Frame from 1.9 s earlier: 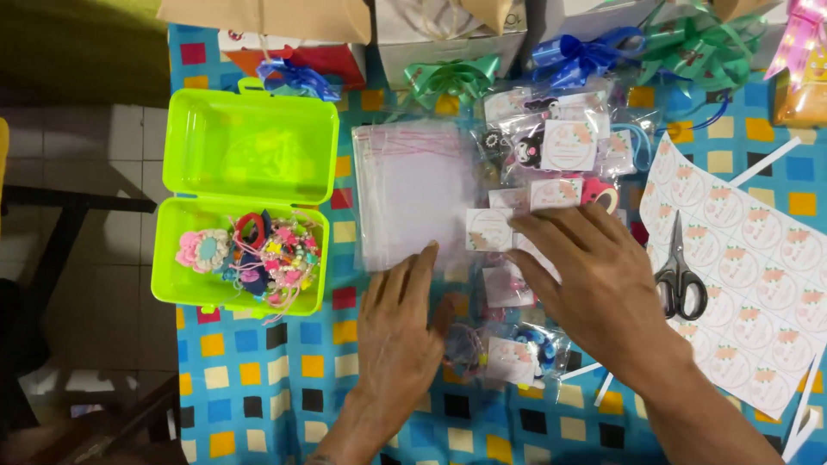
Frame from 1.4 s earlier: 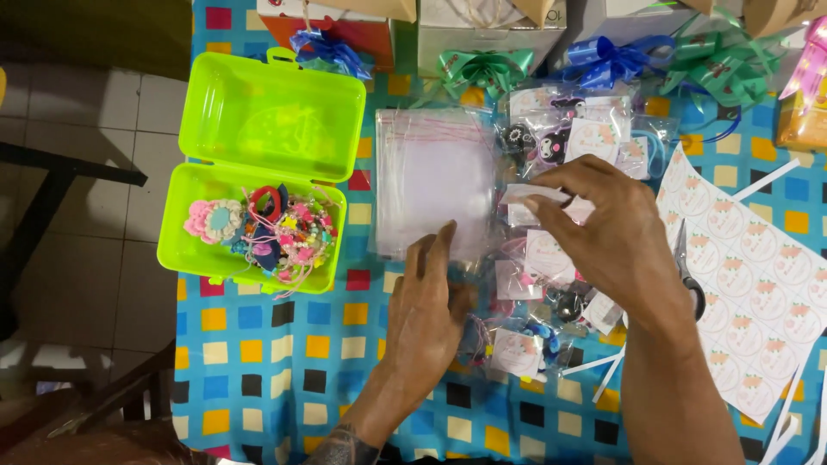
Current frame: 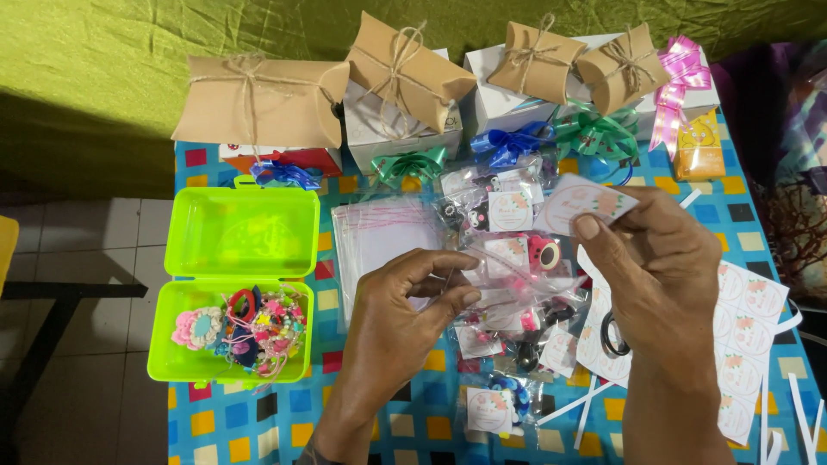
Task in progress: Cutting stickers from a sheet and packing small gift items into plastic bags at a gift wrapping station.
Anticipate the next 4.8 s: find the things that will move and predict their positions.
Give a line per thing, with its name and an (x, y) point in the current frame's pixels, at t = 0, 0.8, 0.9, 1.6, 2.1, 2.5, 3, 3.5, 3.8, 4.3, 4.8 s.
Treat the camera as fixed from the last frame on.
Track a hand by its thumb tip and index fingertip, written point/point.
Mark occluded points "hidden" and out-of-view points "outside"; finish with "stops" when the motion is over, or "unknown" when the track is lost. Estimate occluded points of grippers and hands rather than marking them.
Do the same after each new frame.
cut square floral sticker: (584, 207) (503, 286) (503, 293) (499, 288) (499, 291) (496, 287) (473, 279) (476, 286) (475, 292) (461, 291) (491, 290)
clear zip bag with colorful beads: (498, 278) (502, 292) (505, 295) (508, 290) (527, 283) (528, 284) (520, 274) (520, 262) (503, 237) (505, 236) (518, 280)
left hand: (476, 292)/(478, 267) (488, 301)/(490, 264) (485, 297)/(495, 265) (501, 313)/(499, 254) (482, 304)/(493, 272) (493, 311)/(497, 268) (481, 282)/(493, 271) (484, 278)/(499, 274) (452, 266)/(437, 219) (426, 275)/(428, 252) (463, 284)/(464, 231)
right hand: (586, 217)/(589, 217) (526, 289)/(508, 277) (518, 322)/(507, 281) (523, 306)/(515, 287) (537, 296)/(530, 276) (535, 294)/(520, 275) (573, 286)/(565, 268) (556, 298)/(584, 210) (533, 245)/(563, 226) (510, 281)/(507, 248) (556, 268)/(556, 263)

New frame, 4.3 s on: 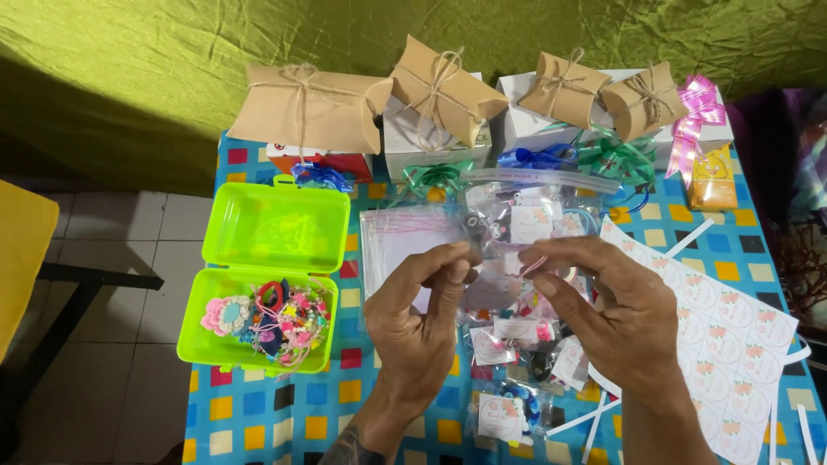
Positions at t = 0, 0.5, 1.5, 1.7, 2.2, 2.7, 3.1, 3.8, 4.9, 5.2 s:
cut square floral sticker: (491, 285) (518, 288) (516, 281) (512, 282) (513, 278) (506, 262) (513, 244) (505, 252) (506, 273) (502, 271)
clear zip bag with colorful beads: (530, 243) (541, 286) (570, 279) (567, 280) (561, 278) (546, 273) (531, 250) stops
left hand: (462, 267)/(465, 248) (493, 279)/(494, 234) (503, 283)/(507, 263) (496, 277)/(502, 252) (472, 258)/(493, 242) (495, 267)/(488, 227) (437, 238)/(461, 215) (447, 245)/(457, 213) (449, 247)/(473, 216) (441, 247)/(470, 215)
right hand: (536, 281)/(535, 250) (579, 272)/(579, 267) (559, 305)/(545, 284) (548, 307)/(533, 286) (545, 305)/(535, 289) (552, 309)/(534, 269) (550, 298)/(543, 236) (529, 310)/(520, 292) (536, 280)/(532, 260) (533, 281)/(536, 261)

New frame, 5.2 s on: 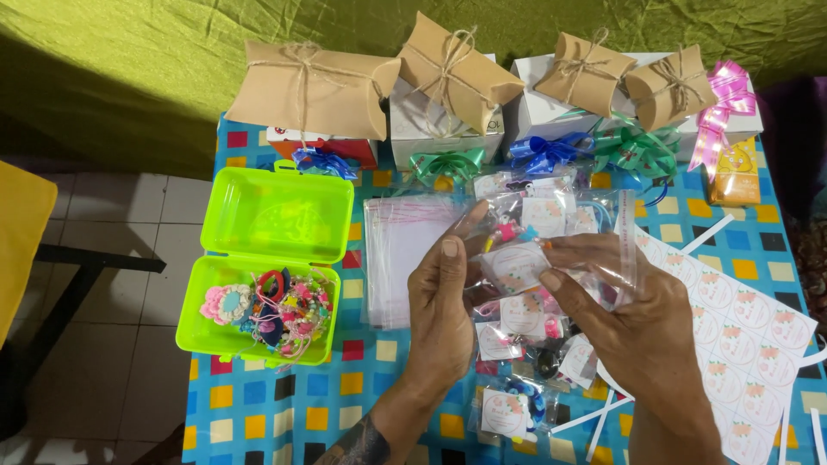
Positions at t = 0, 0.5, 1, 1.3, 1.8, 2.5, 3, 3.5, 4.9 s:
cut square floral sticker: (516, 267) (517, 271) (532, 288) (533, 276) (518, 265) (531, 259) (539, 268) (550, 266) (535, 278)
clear zip bag with colorful beads: (547, 252) (558, 267) (571, 283) (570, 276) (555, 259) (562, 267) (571, 270) (578, 265) (551, 278)
left hand: (452, 241)/(483, 206) (467, 250)/(496, 212) (495, 252)/(516, 236) (496, 250)/(520, 245) (516, 265)/(502, 223) (497, 259)/(502, 238) (531, 278)/(531, 239) (526, 270)/(531, 245) (548, 317)/(561, 272)
right hand: (548, 279)/(553, 257) (535, 287)/(538, 258) (559, 301)/(566, 273) (564, 278)/(576, 256) (555, 282)/(564, 245) (586, 266)/(574, 258) (571, 275)/(576, 247) (595, 263)/(590, 245) (593, 302)/(588, 285)

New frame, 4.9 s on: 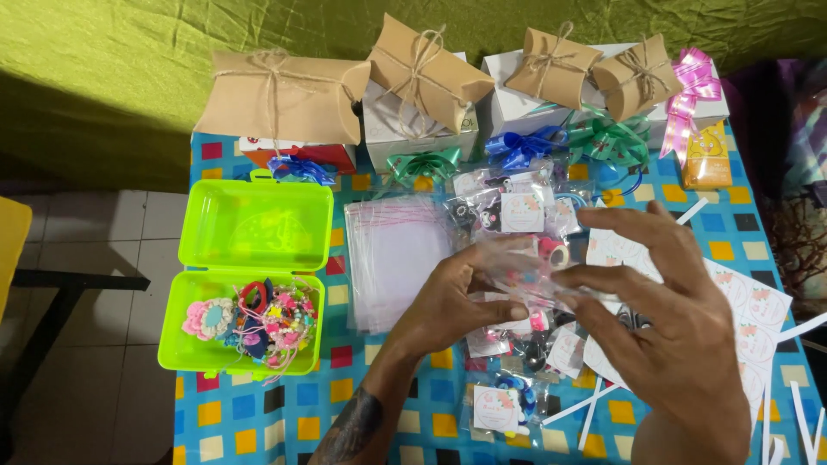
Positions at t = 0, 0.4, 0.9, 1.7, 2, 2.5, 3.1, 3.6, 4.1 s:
cut square floral sticker: (514, 273) (514, 289) (491, 289) (499, 277) (501, 278) (520, 259) (534, 253) (523, 259) (523, 259)
clear zip bag with colorful beads: (530, 271) (529, 254) (509, 237) (505, 264) (502, 274) (532, 260) (541, 254) (527, 261) (527, 261)
left hand: (529, 310)/(539, 264) (510, 289)/(513, 266) (471, 257)/(457, 219) (470, 280)/(461, 249) (474, 273)/(471, 269) (519, 278)/(487, 220) (527, 271)/(512, 240) (428, 262)/(422, 235) (373, 247)/(369, 224)
right hand: (570, 292)/(564, 276) (564, 294)/(594, 210) (557, 249)/(542, 249) (538, 268)/(546, 251) (550, 261)/(547, 254) (582, 248)/(577, 240) (580, 251)/(587, 226) (583, 271)/(590, 243) (414, 309)/(407, 273)

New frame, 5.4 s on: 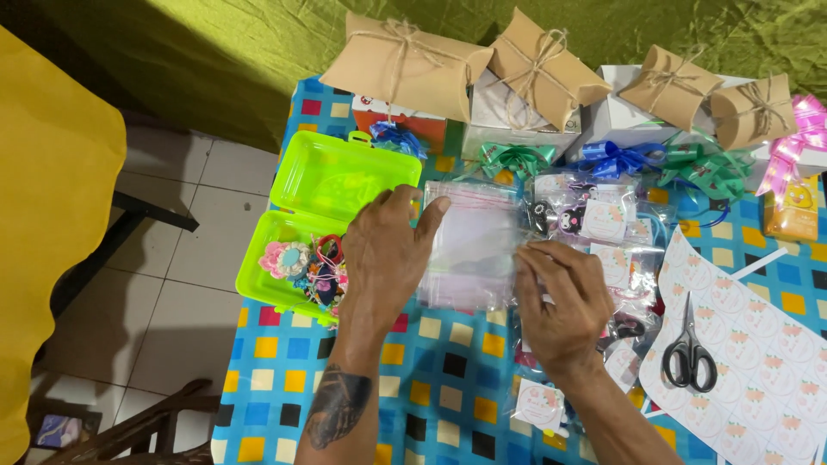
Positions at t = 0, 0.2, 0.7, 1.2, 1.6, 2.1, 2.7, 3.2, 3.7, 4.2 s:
clear zip bag: (473, 252) (504, 267) (561, 273) (567, 269) (570, 290) (546, 295) (469, 361) (464, 361) (465, 370) (475, 376)
bracelet with pink and yellow beads: hidden hidden hidden hidden hidden hidden hidden (352, 269) (353, 263) (515, 293)
left hand: (447, 205)/(418, 205) (470, 227)/(470, 190) (513, 239)/(498, 157) (535, 255)/(538, 203) (557, 301)/(553, 277) (531, 302)/(541, 269) (475, 362)/(485, 308) (458, 344)/(457, 349) (461, 348)/(462, 345) (481, 355)/(467, 355)
right hand: (521, 253)/(518, 250) (546, 283)/(553, 275) (590, 323)/(578, 298) (571, 306)/(601, 300) (594, 289)/(601, 277) (574, 298)/(581, 279) (476, 362)/(469, 358) (374, 269)/(375, 271) (359, 254)/(366, 251) (547, 276)/(528, 257)

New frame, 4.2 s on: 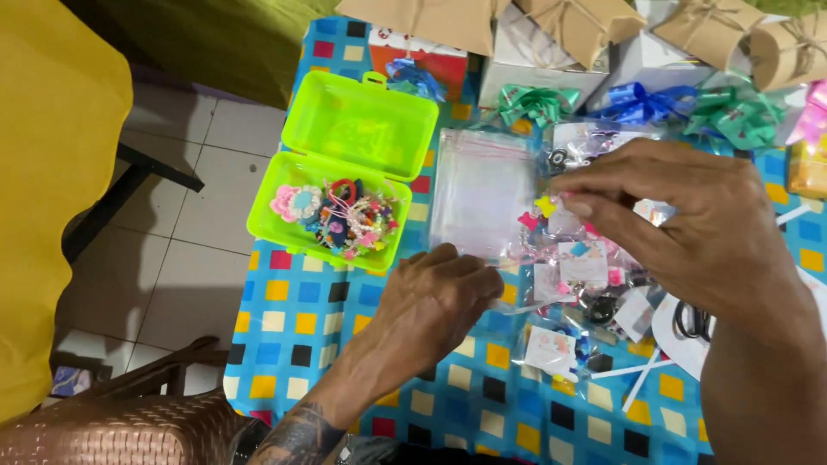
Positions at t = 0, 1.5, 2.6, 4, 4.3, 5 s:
black-handled scissors: (694, 316) hidden hidden (693, 287) (706, 315) (670, 367)
floral sticker sheet: (678, 316) (678, 316) (678, 316) (762, 321) (761, 303) (696, 286)
clear zip bag: (491, 316) (562, 315) (554, 299) (507, 295) stops
bracelet with pink and yellow beads: (543, 217) hidden (567, 288) (491, 312) stops
left hand: (497, 296)/(484, 294) (580, 302)/(588, 312) (619, 316)/(598, 193) (683, 227)/(691, 203) (662, 257)/(693, 214) (626, 278)/(643, 248)
right hand: (576, 200)/(557, 182) (612, 325)/(608, 297) (618, 308)/(613, 293) (686, 308)/(707, 284) (694, 337)/(700, 292) (677, 400)/(639, 354)

